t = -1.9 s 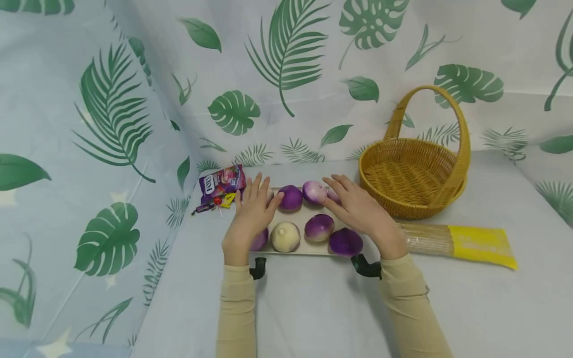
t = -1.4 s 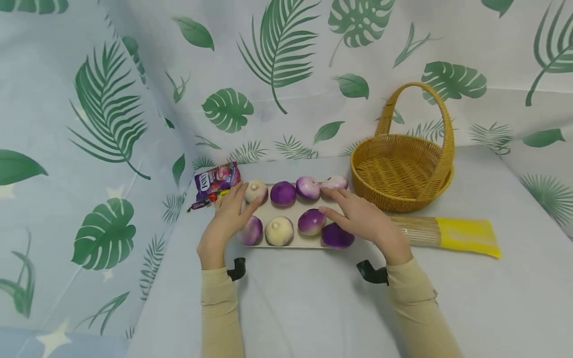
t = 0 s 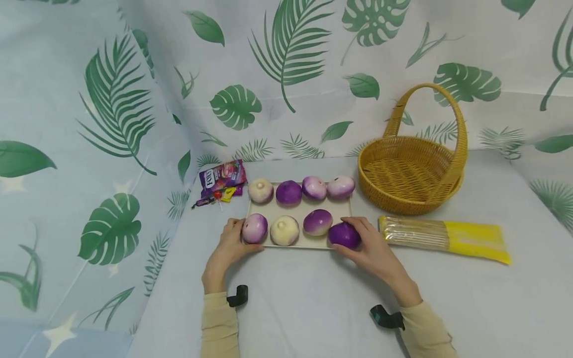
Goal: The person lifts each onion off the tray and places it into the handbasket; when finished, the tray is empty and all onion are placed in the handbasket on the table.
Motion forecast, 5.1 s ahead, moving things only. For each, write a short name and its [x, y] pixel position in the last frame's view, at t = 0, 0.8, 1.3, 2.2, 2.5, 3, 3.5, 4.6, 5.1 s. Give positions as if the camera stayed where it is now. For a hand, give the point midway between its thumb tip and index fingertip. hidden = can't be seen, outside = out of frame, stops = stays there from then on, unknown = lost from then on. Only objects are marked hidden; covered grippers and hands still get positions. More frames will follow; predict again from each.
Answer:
dark purple onion: [344, 236] [383, 179] [388, 176] [396, 188] stops
purple and cream onion: [317, 223] [317, 223] [317, 223] [317, 223] [319, 223] [317, 225] [347, 189] [378, 161] [403, 164]
right hand: [348, 233] [389, 178] [397, 171] [341, 210] [325, 223] [325, 225] [355, 190] [379, 174] [308, 212]

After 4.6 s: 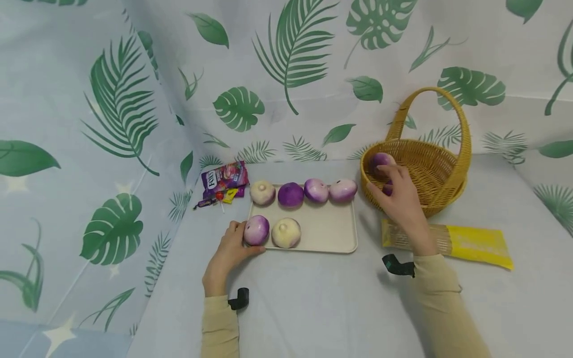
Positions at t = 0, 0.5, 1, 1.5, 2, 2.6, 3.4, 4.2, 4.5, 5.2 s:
purple and cream onion: [381, 164] [410, 166] stops
cream and purple onion: [286, 234] [286, 234] [284, 232] [297, 217] [349, 181] [390, 177] [382, 164] stops
lilac and purple onion: [257, 230] [257, 230] [257, 230] [257, 230] [257, 230] [257, 230] [257, 230] [259, 230] [258, 230] [288, 207]
right hand: [382, 177] [310, 214] [292, 232] [307, 215] [361, 178] [399, 173] [357, 185] [272, 227] [271, 229] [303, 207]

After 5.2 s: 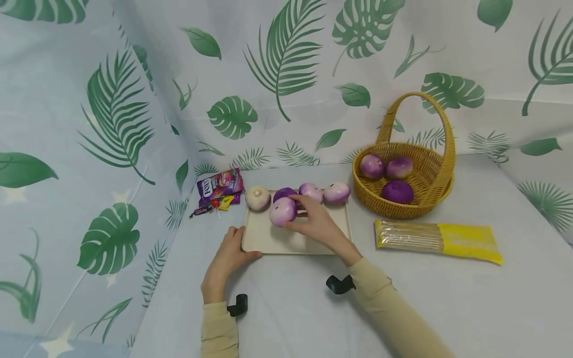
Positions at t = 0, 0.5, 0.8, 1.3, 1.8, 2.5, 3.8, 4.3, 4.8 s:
lilac and purple onion: [283, 211] [339, 178] [364, 172] [372, 178] stops
pale pink onion: [336, 194] [336, 194] [336, 194] [336, 194] [336, 194] [332, 192] [398, 166] [405, 174] [405, 174]
right hand: [297, 210] [352, 179] [376, 173] [389, 175] [349, 186] [339, 191] [405, 162] [378, 168] [324, 185]

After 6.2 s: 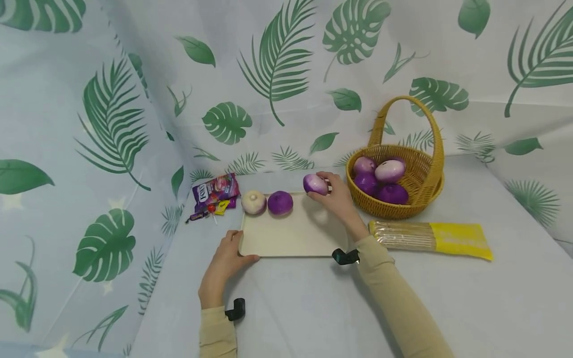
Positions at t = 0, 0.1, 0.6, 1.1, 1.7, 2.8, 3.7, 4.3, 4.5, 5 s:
lilac and purple onion: [315, 185] [322, 181] [365, 168] [388, 167] [378, 172] stops
dark purple onion: [280, 204] [280, 204] [280, 204] [280, 204] [280, 204] [275, 203] [325, 178] [383, 161] [390, 158] [400, 159]
right hand: [323, 184] [330, 180] [372, 166] [398, 165] [384, 168] [283, 201] [332, 177] [391, 156] [400, 150] [382, 156]

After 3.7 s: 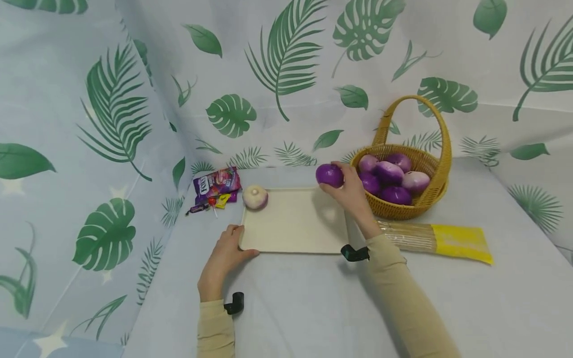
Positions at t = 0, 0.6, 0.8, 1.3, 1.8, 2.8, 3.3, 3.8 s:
dark purple onion: [329, 176] [389, 161] [396, 158] [406, 159] stops
cream and purple onion: [255, 197] [255, 197] [255, 197] [255, 197] [255, 197] [254, 197] [293, 181] [378, 173]
right hand: [336, 175] [397, 156] [407, 151] [388, 156] [312, 181] [266, 195] [305, 180] [387, 173]

